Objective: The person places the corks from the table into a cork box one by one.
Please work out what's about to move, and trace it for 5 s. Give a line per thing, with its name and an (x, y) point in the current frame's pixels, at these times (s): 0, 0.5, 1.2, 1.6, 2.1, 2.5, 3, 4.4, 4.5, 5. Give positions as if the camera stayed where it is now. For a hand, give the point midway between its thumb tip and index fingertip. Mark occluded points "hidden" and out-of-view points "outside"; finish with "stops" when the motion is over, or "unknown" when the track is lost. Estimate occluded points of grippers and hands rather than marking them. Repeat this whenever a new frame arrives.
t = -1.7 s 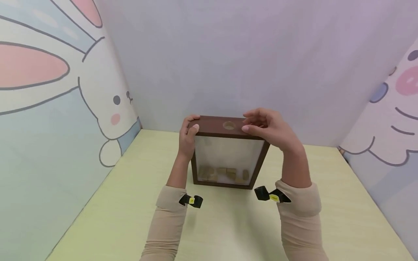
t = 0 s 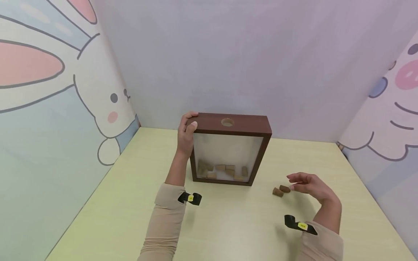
brown cork: (285, 188) (285, 188) (286, 187) (277, 174) (281, 147) (288, 125) (264, 112) hidden hidden hidden
right hand: (293, 185) (289, 190) (290, 191) (279, 177) (283, 148) (290, 126) (266, 114) (273, 131) (281, 137) (290, 166)

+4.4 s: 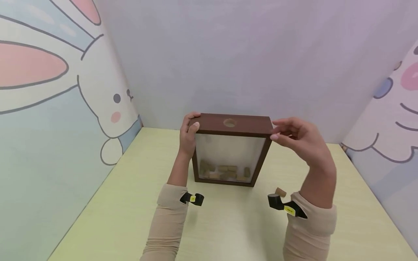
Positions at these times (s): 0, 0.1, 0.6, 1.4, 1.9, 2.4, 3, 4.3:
brown cork: (281, 192) (281, 192) (281, 192) (281, 192) (280, 192) (282, 189) (283, 159) (267, 111)
right hand: (276, 132) (284, 138) (292, 168) (284, 192) (283, 195) (285, 192) (285, 160) (269, 112)

